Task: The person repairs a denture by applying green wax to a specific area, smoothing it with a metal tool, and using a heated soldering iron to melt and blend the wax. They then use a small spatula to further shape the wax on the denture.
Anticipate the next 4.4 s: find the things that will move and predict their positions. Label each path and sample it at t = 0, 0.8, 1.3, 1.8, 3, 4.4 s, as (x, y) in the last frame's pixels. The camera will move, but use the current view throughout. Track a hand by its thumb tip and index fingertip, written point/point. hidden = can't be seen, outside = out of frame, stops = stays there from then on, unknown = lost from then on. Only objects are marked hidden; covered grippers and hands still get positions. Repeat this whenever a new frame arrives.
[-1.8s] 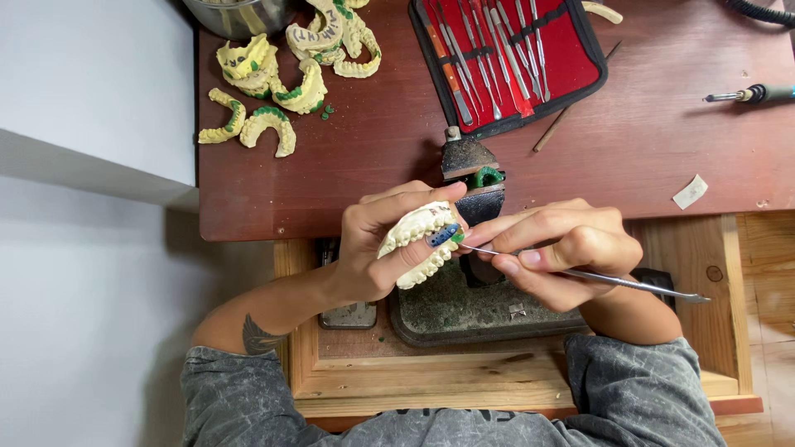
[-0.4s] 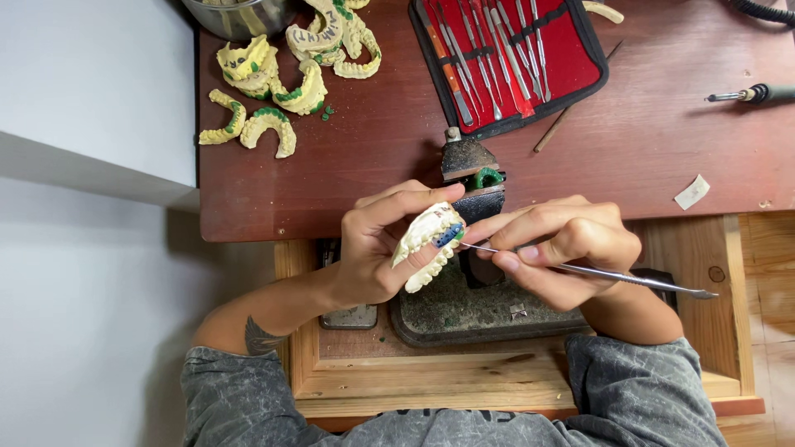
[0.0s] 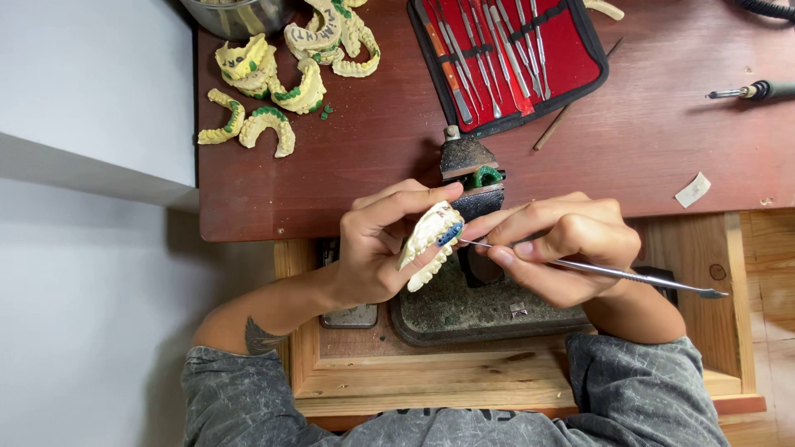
double-ended metal wax carver: (594, 268) (594, 270) (592, 252) (577, 265) (560, 274) (596, 277)
left hand: (441, 236)/(452, 188) (438, 235)/(447, 189) (434, 234)/(443, 182) (432, 229)/(444, 181) (433, 237)/(438, 187) (442, 246)/(433, 206)
right hand: (486, 253)/(523, 266) (480, 250)/(514, 266) (474, 243)/(505, 249) (474, 243)/(507, 255) (472, 246)/(498, 254) (537, 263)/(542, 253)

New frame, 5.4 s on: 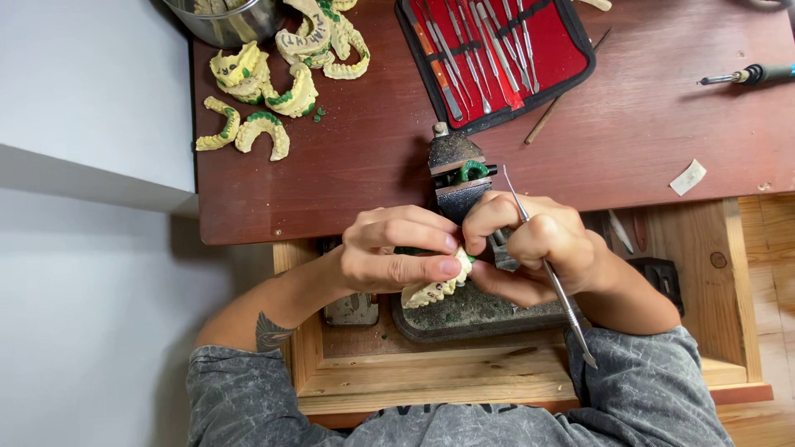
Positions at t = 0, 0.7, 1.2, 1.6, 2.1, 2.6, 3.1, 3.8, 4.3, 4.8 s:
cream dental arch cast: (437, 283) (435, 287) (433, 283) (420, 269) (420, 259) (386, 190) (381, 180) stops
double-ended metal wax carver: (549, 268) (546, 284) (551, 271) (569, 241) (582, 231) (610, 235) (635, 267) (612, 259) (618, 240) (613, 239)
small green wax piece: (471, 260) (469, 266) (470, 262) (473, 250) (486, 259) (497, 249) (504, 272) hidden hidden hidden
left hand: (447, 272)/(460, 273) (437, 285)/(458, 279) (426, 279)/(449, 274) (431, 266)/(436, 250) (434, 257)/(428, 234) (394, 179)/(398, 153) (380, 171)/(391, 155) (469, 276)/(488, 267) (476, 267)/(488, 274) (485, 282)/(489, 273)
right hand: (466, 262)/(520, 268) (462, 268)/(514, 280) (456, 263)/(518, 269) (461, 272)/(541, 245) (480, 281)/(554, 231) (495, 265)/(573, 232) (495, 286)/(586, 261) (483, 282)/(563, 248) (496, 275)/(562, 235) (490, 276)/(556, 234)

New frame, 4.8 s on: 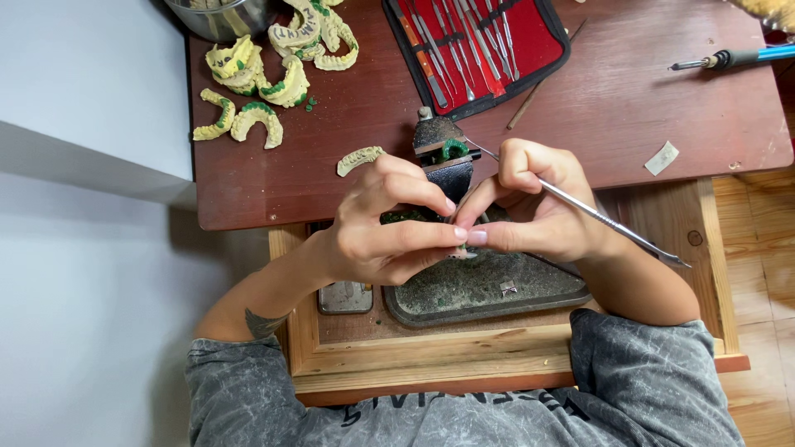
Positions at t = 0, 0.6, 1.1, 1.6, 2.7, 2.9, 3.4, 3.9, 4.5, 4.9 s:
double-ended metal wax carver: (578, 204) outside (542, 77) (590, 208) (590, 222) (591, 241) (590, 239) (588, 236) (588, 233) (574, 275)
small green wax piece: hidden (436, 232) (436, 232) (437, 232) (435, 245) (434, 245) (434, 252) stops
left hand: (462, 246)/(465, 237) (438, 236)/(426, 233) (427, 207)/(423, 192) (432, 241)/(429, 228) (414, 247)/(426, 244) (409, 246)/(425, 243) (405, 249)/(423, 252) (403, 248)/(425, 253) (395, 253)/(420, 258) (411, 252)/(420, 252)
right hand: (469, 244)/(528, 203) outside/(471, 2) (504, 84)/(501, 62) (526, 237)/(525, 209) (518, 238)/(520, 227) (518, 249)/(519, 243) (520, 256)/(518, 250) (523, 259)/(519, 246) (529, 251)/(520, 240) (513, 271)/(510, 269)

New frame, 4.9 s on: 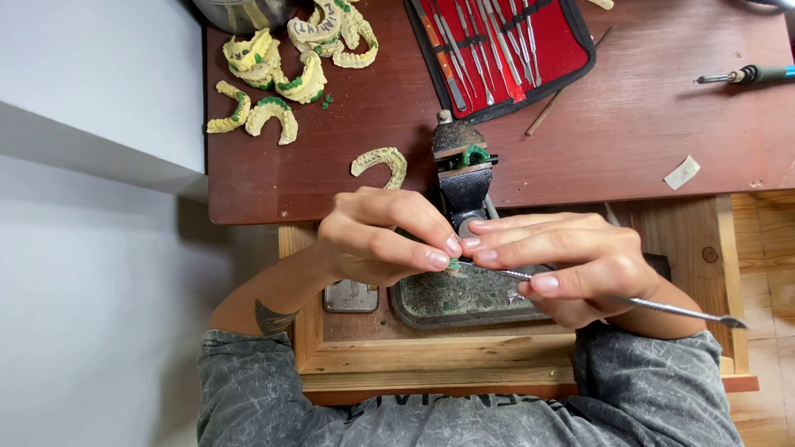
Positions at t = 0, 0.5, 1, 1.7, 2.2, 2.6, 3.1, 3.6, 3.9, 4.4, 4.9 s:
double-ended metal wax carver: (604, 296) (558, 317) (533, 297) (541, 306) (551, 306) (545, 305) (553, 302) (574, 299) (582, 278) (572, 281) (583, 241)
small green wax piece: (455, 264) (454, 261) (457, 263) (456, 261) (456, 259) (455, 257) (457, 257) (455, 233) stops
left hand: (433, 262)/(443, 262) (439, 266)/(446, 257) (446, 269)/(446, 260) (440, 269)/(444, 257) (444, 267)/(445, 256) (444, 266)/(443, 254) (446, 264)/(447, 253) (453, 248)/(450, 225) (451, 235)/(448, 219) stops
right hand: (538, 287)/(537, 286) (518, 306)/(492, 265) (522, 302)/(491, 272) (522, 302)/(492, 267) (521, 301)/(489, 264) (519, 299)/(493, 262) (519, 296)/(491, 261) (504, 267)/(523, 270) (505, 254)/(529, 255) (501, 256)/(522, 258) (512, 248)/(539, 235)

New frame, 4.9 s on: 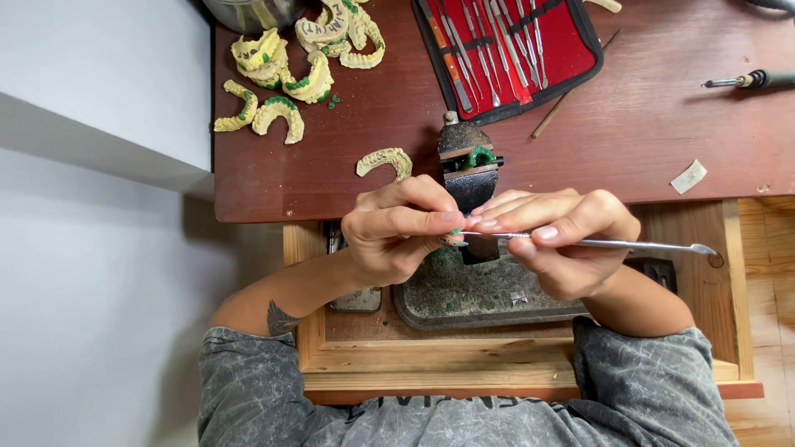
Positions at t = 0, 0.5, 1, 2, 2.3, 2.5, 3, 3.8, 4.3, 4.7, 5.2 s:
double-ended metal wax carver: (589, 242) (584, 261) (579, 269) (588, 259) (596, 243) (592, 262) (602, 233) (594, 283) (578, 315) (550, 322) (538, 331)
small green wax piece: (455, 232) (454, 232) hidden hidden hidden hidden hidden (456, 232) (452, 236) (453, 243) (449, 249)
left hand: (457, 237)/(455, 224) (452, 230)/(455, 222) (455, 231)/(455, 218) (456, 230)/(457, 219) (452, 233)/(460, 223) (453, 233)/(459, 223) (453, 240)/(463, 231) (451, 244)/(447, 235) (446, 249)/(440, 240) (449, 260)/(439, 248) (444, 263)/(435, 251)
right hand: (518, 248)/(545, 235) (507, 252)/(534, 250) (502, 255)/(524, 253) (508, 248)/(533, 248) (521, 245)/(549, 236) (512, 252)/(535, 253) (524, 241)/(553, 230) (516, 262)/(539, 267) (504, 277)/(521, 293) (512, 303)/(490, 260) (504, 305)/(487, 271)

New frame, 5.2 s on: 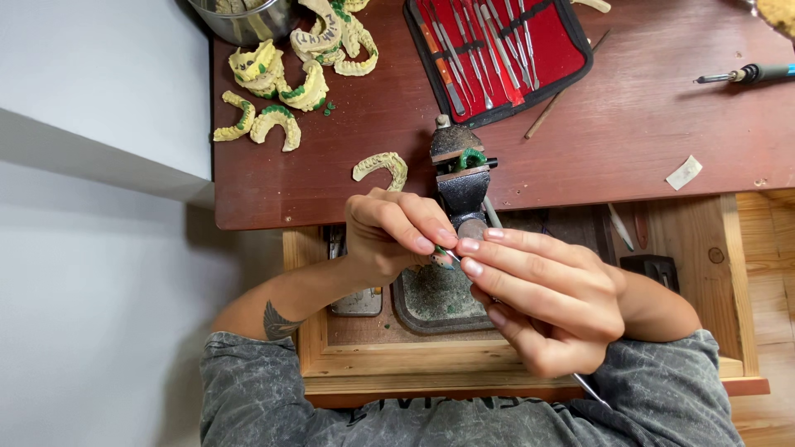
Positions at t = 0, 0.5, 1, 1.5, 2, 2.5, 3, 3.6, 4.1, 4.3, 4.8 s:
double-ended metal wax carver: (529, 330) (522, 329) (534, 327) (520, 327) (512, 325) (519, 326) (518, 326) (511, 324) (516, 325) (514, 323) (521, 324)
small green wax piece: (440, 251) (437, 258) (438, 259) (438, 257) (438, 261) (438, 266) stops
left hand: (435, 265)/(426, 253) (435, 269)/(423, 260) (433, 270)/(425, 261) (437, 269)/(423, 260) (434, 275)/(422, 266) (436, 283)/(422, 271) (432, 279)/(423, 270) (436, 279)/(425, 273) (437, 279)/(426, 273) (437, 274)/(426, 271) (435, 281)/(429, 274)
right hand: (496, 305)/(478, 272) (494, 310)/(480, 292) (503, 311)/(480, 279) (494, 308)/(478, 293) (493, 311)/(473, 282) (498, 314)/(478, 285) (496, 309)/(475, 284) (495, 313)/(473, 285) (494, 306)/(475, 284) (495, 307)/(475, 281) (497, 309)/(479, 286)

